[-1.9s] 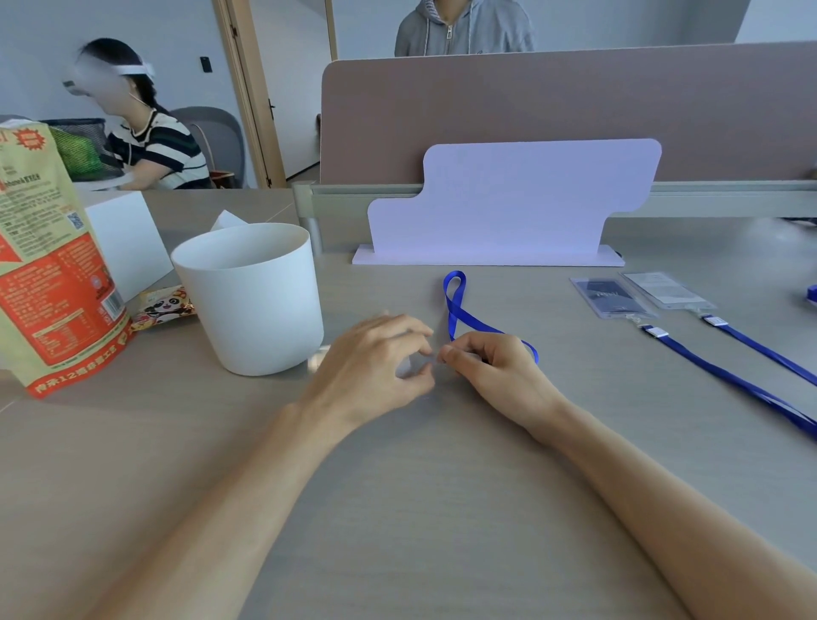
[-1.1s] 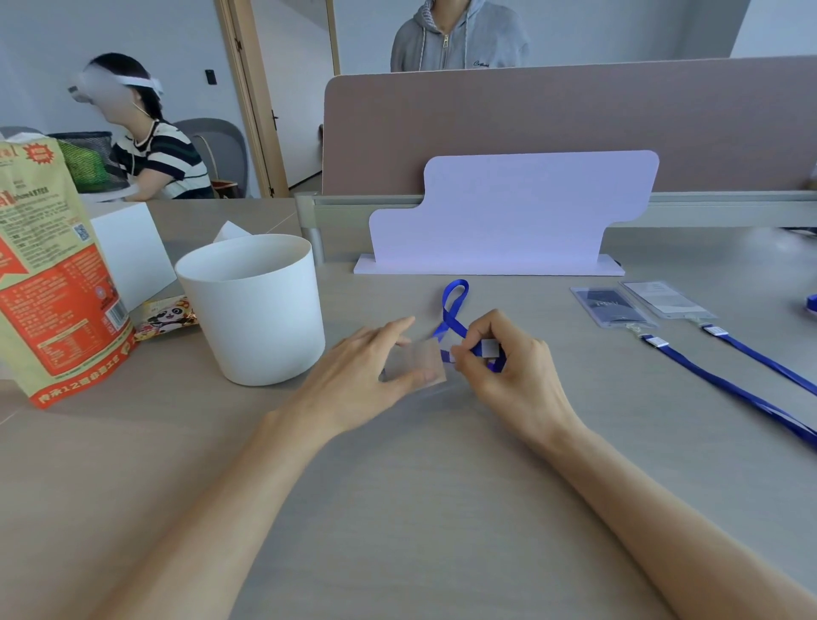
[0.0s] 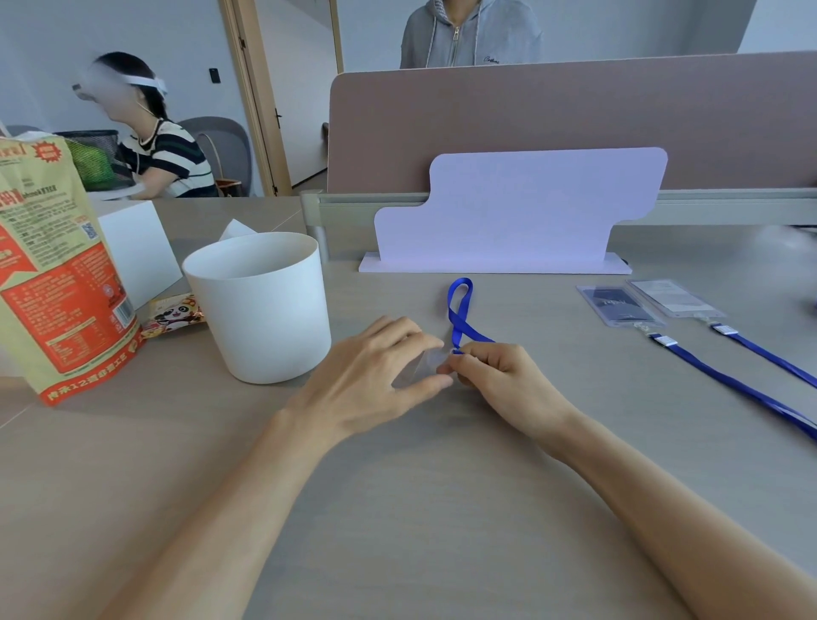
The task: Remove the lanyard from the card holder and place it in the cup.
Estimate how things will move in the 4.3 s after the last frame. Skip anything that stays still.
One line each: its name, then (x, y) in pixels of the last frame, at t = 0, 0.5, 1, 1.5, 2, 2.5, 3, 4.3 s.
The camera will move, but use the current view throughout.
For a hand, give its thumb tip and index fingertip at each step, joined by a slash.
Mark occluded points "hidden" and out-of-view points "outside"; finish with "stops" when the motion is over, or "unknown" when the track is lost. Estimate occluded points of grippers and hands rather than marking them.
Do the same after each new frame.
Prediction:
clear card holder with white card: (415, 369) (409, 397) (420, 394) (341, 386) (405, 383) (392, 381) (420, 384) (397, 395)
blue lanyard: (458, 321) (460, 321) (460, 319) (460, 323) (461, 323) (483, 323) (498, 348) (480, 357)
left hand: (450, 379)/(441, 347) (444, 364)/(427, 363) (432, 355)/(426, 360) (424, 363)/(416, 354) (413, 356)/(408, 333) (377, 326)/(366, 332) (432, 378)/(455, 341) (440, 316)/(469, 301)
right hand: (450, 354)/(456, 389) (446, 352)/(448, 378) (449, 350)/(448, 373) (448, 352)/(456, 374) (458, 354)/(458, 372) (485, 357)/(482, 364) (509, 298)/(500, 312) (504, 367)/(485, 321)

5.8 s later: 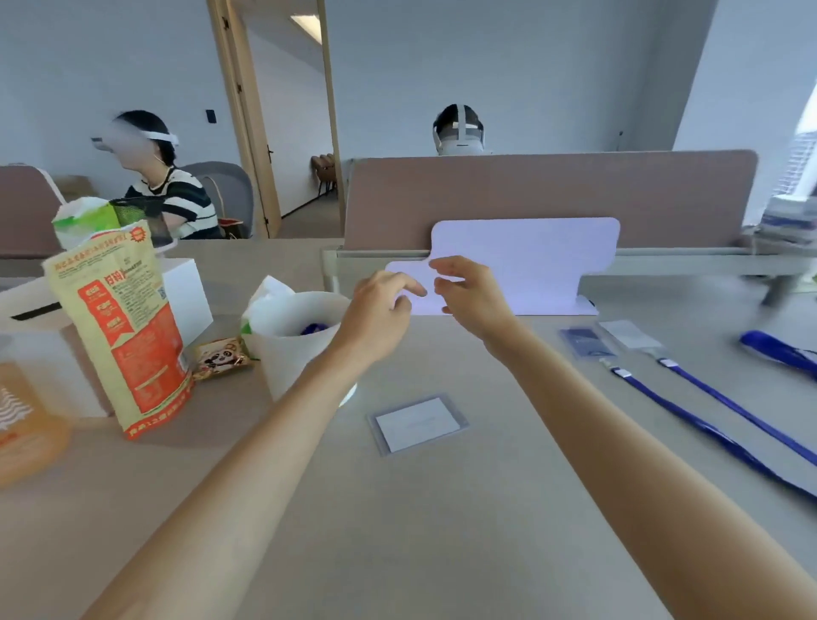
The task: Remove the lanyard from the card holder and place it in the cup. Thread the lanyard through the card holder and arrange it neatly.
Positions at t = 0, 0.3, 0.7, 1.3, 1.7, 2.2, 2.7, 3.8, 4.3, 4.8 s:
blue lanyard: (781, 352) (781, 352) (781, 352) (774, 359) (683, 294) (475, 328) (455, 345) (472, 343) (504, 343) (508, 345)
left hand: (395, 296)/(423, 291) (582, 341)/(596, 333) (739, 359)/(745, 356) (731, 355)/(740, 351) (679, 311)/(681, 301) (488, 370)/(478, 358) (456, 359)/(460, 362) (416, 370)/(423, 366) (404, 370)/(407, 374) (420, 369)/(426, 372)
right hand: (443, 282)/(431, 266) (632, 318)/(615, 305) outside/(806, 366) outside (708, 304)/(702, 314) (503, 326)/(508, 332) (477, 338)/(473, 340) (444, 384)/(444, 386) (490, 380)/(485, 386) (448, 382)/(434, 372)

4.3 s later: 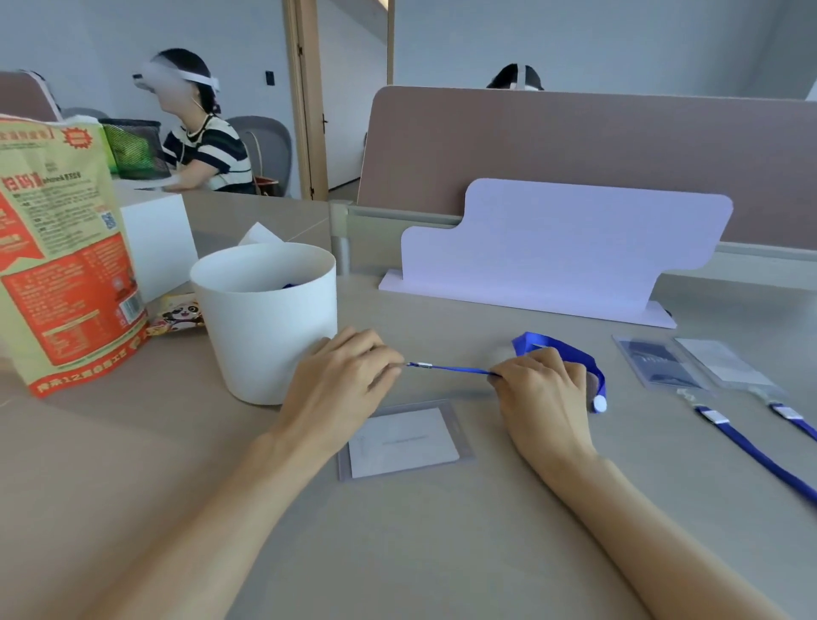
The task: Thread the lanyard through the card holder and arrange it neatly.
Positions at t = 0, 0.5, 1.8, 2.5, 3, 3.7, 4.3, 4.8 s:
clear card holder with white card: (402, 441) (402, 441) (408, 401) (404, 421) (410, 455) (455, 488) (427, 478) (434, 478)
blue lanyard: (543, 348) (550, 353) (560, 351) (559, 357) (565, 356) (566, 355) (572, 356) (576, 357)
left hand: (393, 363)/(398, 370) (415, 365)/(423, 371) (444, 433)/(440, 343) (437, 394)/(436, 346) (449, 402)/(457, 397) (464, 413)/(464, 424) (451, 401)/(442, 416) (451, 397)/(450, 416)
right hand: (515, 394)/(507, 401) (450, 391)/(435, 372) (464, 385)/(457, 388) (469, 380)/(466, 371) (463, 378)/(471, 365) (461, 383)/(474, 371) (457, 397)/(459, 381) (458, 398)/(466, 383)

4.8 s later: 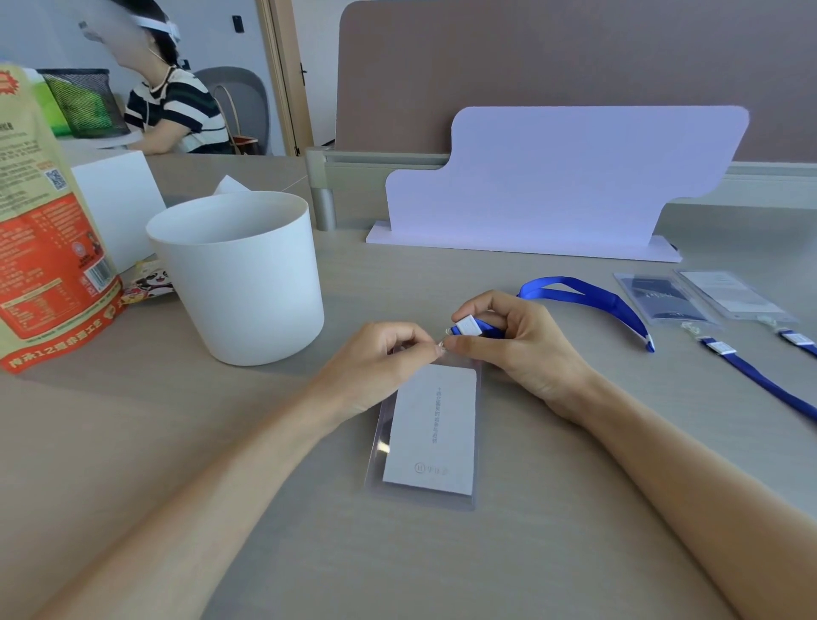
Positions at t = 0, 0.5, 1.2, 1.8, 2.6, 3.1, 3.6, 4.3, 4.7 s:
clear card holder with white card: (430, 428) (416, 434) (426, 332) (440, 322) (521, 254) (561, 291) (546, 288) (579, 294) (579, 294)
blue lanyard: (573, 290) (568, 292) (581, 288) (576, 338) (687, 402) (694, 392) (742, 374) (717, 407) outside
left hand: (442, 344)/(442, 364) (437, 353)/(434, 368) (399, 338)/(403, 303) (407, 289)/(397, 298) (510, 296)/(511, 287) (548, 315)/(543, 307) (604, 309)/(642, 297) (599, 320)/(607, 305) (614, 333)/(615, 325)
right hand: (449, 345)/(457, 330) (445, 353)/(456, 337) (484, 299)/(513, 307) (483, 363)/(486, 397) (665, 360)/(627, 402) (702, 403)/(677, 401) (697, 402)/(699, 421) (705, 409)/(692, 413) outside

